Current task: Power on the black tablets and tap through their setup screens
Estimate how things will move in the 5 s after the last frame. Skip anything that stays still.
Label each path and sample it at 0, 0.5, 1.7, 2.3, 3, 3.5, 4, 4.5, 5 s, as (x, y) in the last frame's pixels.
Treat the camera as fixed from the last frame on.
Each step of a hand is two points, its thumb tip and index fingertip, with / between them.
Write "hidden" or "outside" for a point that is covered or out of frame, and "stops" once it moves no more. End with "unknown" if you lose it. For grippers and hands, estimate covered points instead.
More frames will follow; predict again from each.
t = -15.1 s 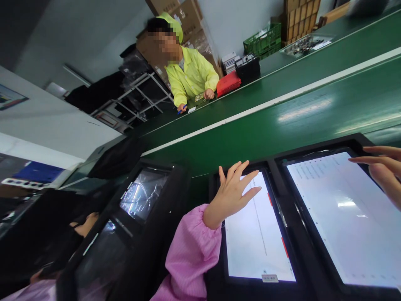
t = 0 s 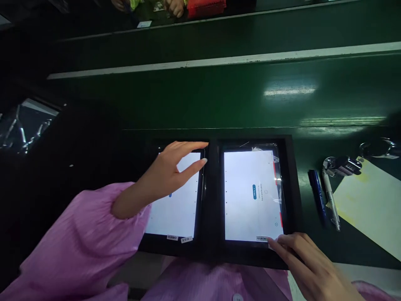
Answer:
clear protective screen film with white labels: (252, 195) (251, 168) (250, 200) stops
clear protective screen film with white labels: (175, 196) (175, 196) (175, 196) (152, 213) (180, 196) (153, 169) (164, 177) (162, 202) (162, 202)
left hand: (203, 160)/(206, 147) (157, 149)/(159, 150) (163, 217)/(164, 225) (64, 229)/(73, 237) (151, 148)/(153, 141) (72, 169)/(143, 148) (105, 175)/(128, 168) (119, 212)/(140, 203) (168, 241)/(181, 226)
right hand: (293, 263)/(269, 244) (262, 147)/(266, 151) unknown

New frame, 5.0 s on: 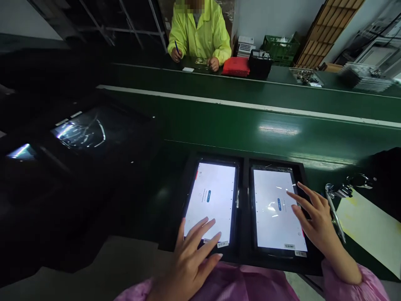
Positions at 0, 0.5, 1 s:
left hand: (208, 242)/(219, 229) (188, 230)/(194, 217) (201, 219)/(201, 203)

